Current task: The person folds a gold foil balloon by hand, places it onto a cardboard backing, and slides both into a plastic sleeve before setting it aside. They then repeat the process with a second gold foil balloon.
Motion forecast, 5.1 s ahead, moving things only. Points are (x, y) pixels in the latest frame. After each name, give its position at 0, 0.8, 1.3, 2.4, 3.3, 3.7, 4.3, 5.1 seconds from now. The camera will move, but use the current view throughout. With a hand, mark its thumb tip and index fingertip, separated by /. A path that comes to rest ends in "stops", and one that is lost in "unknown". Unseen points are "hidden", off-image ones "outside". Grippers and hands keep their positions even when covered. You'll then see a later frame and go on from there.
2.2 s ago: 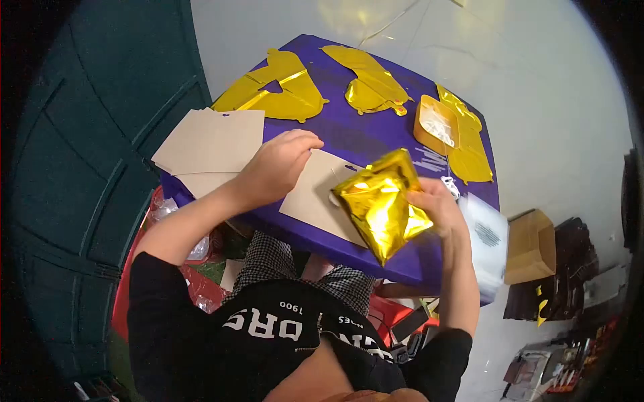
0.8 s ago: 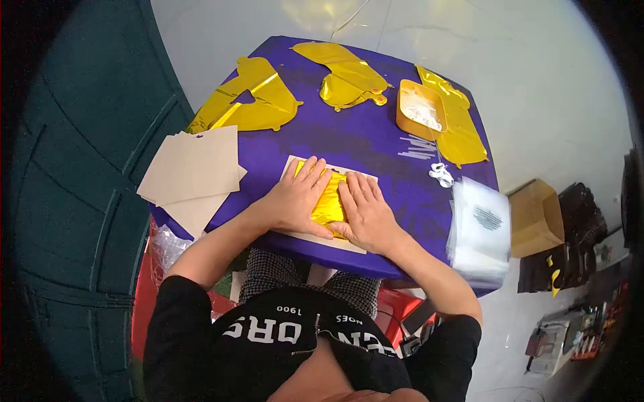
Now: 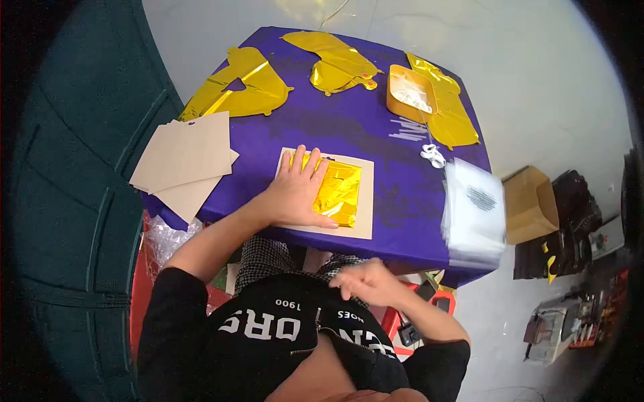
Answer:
folded gold foil balloon: (328, 191) (358, 226) (375, 238) (545, 256) (471, 203) (453, 201) (428, 221) (377, 256)
tan cardboard backing: (326, 193) (359, 230) (380, 242) (544, 253) (468, 201) (449, 203) (428, 220) (376, 253)
clear plastic sleeve: (476, 207) (476, 207) (476, 207) (478, 211) (318, 181) (322, 191) (319, 190) (315, 190)
left hand: (331, 222)/(322, 159) (362, 241)/(350, 195) (365, 226)/(358, 189) (475, 221)/(482, 206) (323, 225)/(318, 205) (339, 228)/(327, 205) (338, 212)/(328, 208) (342, 214)/(334, 212)
right hand: (340, 277)/(337, 288) (365, 254)/(348, 249) (372, 259)/(371, 246) (531, 278)/(529, 267) (470, 235)/(469, 220) (460, 227)/(455, 218) (445, 243)/(444, 231) (398, 271)/(396, 259)

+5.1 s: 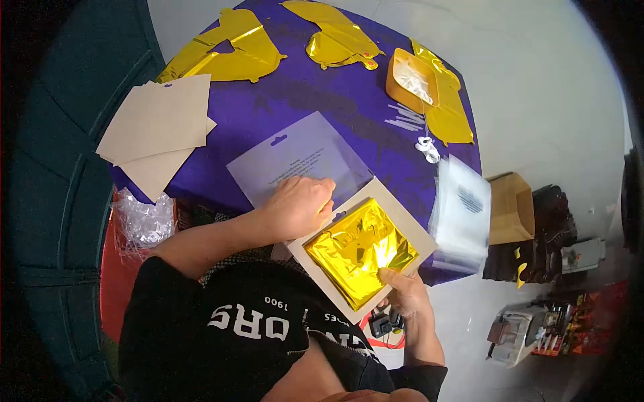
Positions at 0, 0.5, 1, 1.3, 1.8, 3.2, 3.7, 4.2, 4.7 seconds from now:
folded gold foil balloon: (361, 252) (355, 249) (343, 240) (344, 226) (296, 250) (315, 222) (309, 197) stops
tan cardboard backing: (361, 250) (355, 247) (347, 237) (348, 224) (301, 247) (318, 217) (311, 193) stops
clear plastic sleeve: (300, 173) (294, 181) (304, 185) (337, 172) (305, 203) (318, 213) (310, 192) stops
left hand: (328, 203)/(319, 200) (330, 211)/(323, 206) (331, 223)/(325, 217) (295, 184)/(283, 161) (258, 209)/(275, 200) (266, 239)/(283, 248) (255, 215)/(239, 208) (310, 240)/(314, 198) (308, 243)/(315, 201)
right hand: (382, 270)/(379, 256) (374, 267)/(373, 255) (355, 257)/(350, 250) (355, 252)/(346, 250) (348, 291)/(336, 286) (392, 245)/(354, 250) (340, 256)/(321, 260) (326, 241)/(306, 243) (321, 242)/(304, 246)

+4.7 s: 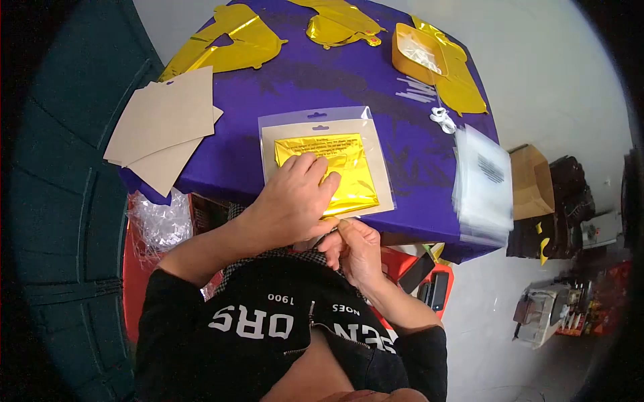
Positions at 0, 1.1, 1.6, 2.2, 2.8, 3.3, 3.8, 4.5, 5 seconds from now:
folded gold foil balloon: (326, 175) (325, 188) (322, 182) (336, 151) stops
tan cardboard backing: (327, 171) (325, 183) (322, 173) (335, 144) stops
clear plastic sleeve: (326, 165) (323, 178) (323, 178) (337, 150) stops
left hand: (330, 223)/(332, 178) (339, 240)/(327, 195) (332, 228)/(325, 193) (303, 225)/(320, 193) (331, 222)/(337, 176) (256, 179)/(251, 160) (289, 210)/(286, 193) (300, 244)/(303, 219) (296, 238)/(283, 194)
right hand: (343, 221)/(326, 228) (343, 237)/(323, 247) (338, 237)/(324, 249) (358, 223)/(332, 237) (437, 130)/(435, 131) (395, 88)/(397, 89) (439, 144)/(439, 149) (396, 219)/(400, 199) (386, 225)/(389, 205)

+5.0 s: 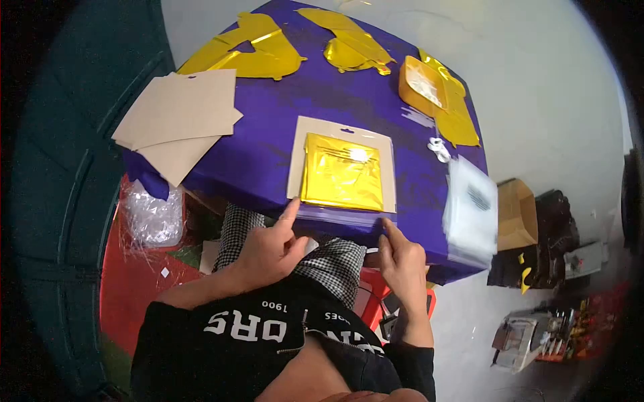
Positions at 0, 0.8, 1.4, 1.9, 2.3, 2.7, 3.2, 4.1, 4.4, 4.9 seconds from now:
left hand: (302, 243)/(294, 200) (301, 238)/(296, 197) (298, 235)/(296, 195) (296, 233)/(295, 195) (294, 232)/(294, 195) (290, 232)/(291, 195) (286, 229)/(282, 194) (289, 224)/(284, 208) (344, 279)/(343, 283) (343, 226)/(329, 227)
right hand: (384, 238)/(388, 221) (383, 236)/(382, 210) (381, 240)/(384, 214) (381, 230)/(391, 202) (380, 226)/(387, 196) (378, 224)/(387, 192) (375, 224)/(378, 192) (395, 221)/(395, 198) (394, 238)/(392, 212) (375, 243)/(376, 235)

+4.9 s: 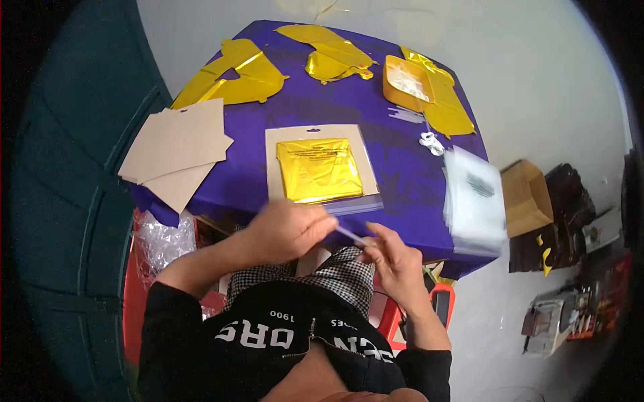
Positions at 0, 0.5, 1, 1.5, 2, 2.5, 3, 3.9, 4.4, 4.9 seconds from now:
folded gold foil balloon: (318, 170) (318, 170) (318, 170) (321, 182) (333, 246) (328, 232) (347, 257) (340, 265) (336, 234) (327, 265)
tan cardboard backing: (319, 165) (319, 165) (319, 165) (318, 176) (322, 244) (319, 236) (335, 260) (326, 266) (329, 239) (321, 269)
clear plastic sleeve: (320, 172) (320, 172) (320, 172) (321, 182) (328, 241) (325, 227) (340, 253) (331, 261) (332, 229) (323, 260)
thin clear plastic straw: (348, 234) (382, 211) (366, 188) hidden hidden hidden hidden hidden hidden hidden
left hand: (333, 231)/(322, 234) (344, 193)/(353, 142) (343, 199)/(354, 145) (348, 192)/(345, 148) (358, 191)/(344, 165) (327, 181)/(324, 177) (363, 210)/(361, 203) (362, 219)/(361, 208) (305, 186)/(315, 171) (290, 218)/(298, 201)
right hand: (369, 245)/(369, 237) (391, 225)/(403, 237) (374, 197)/(382, 202) (374, 239)/(378, 259) (359, 261)/(351, 263) (404, 229)/(397, 242) (371, 199)/(372, 184) (372, 207)/(376, 201) (473, 169)/(465, 177) (397, 214)/(377, 230)

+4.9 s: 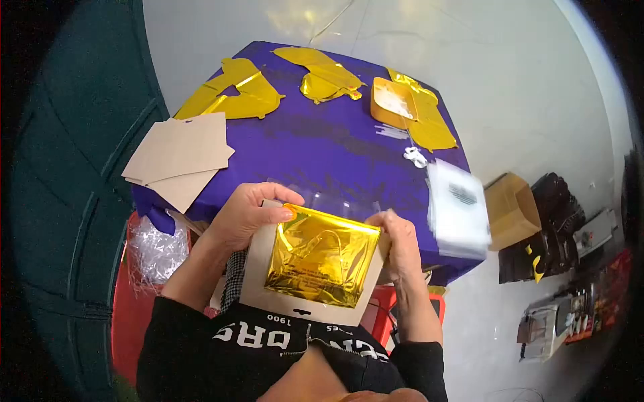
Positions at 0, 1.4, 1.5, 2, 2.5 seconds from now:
folded gold foil balloon: (322, 255) (313, 260) (318, 260) (339, 243) (503, 157)
tan cardboard backing: (316, 261) (308, 266) (313, 266) (334, 248) (506, 160)
clear plastic sleeve: (318, 253) (308, 265) (313, 265) (333, 248) (505, 160)
thin adhesive liner strip: hidden (411, 254) (399, 237) (408, 214) (414, 195)
left hand: (289, 215)/(296, 201) (278, 220)/(281, 212) (284, 218)/(289, 205) (292, 183)/(299, 172) (324, 186)/(331, 187)
right hand: (383, 212)/(366, 228) (435, 213)/(422, 235) (410, 195)/(401, 215) (391, 238)/(385, 242) (456, 138)/(427, 137)

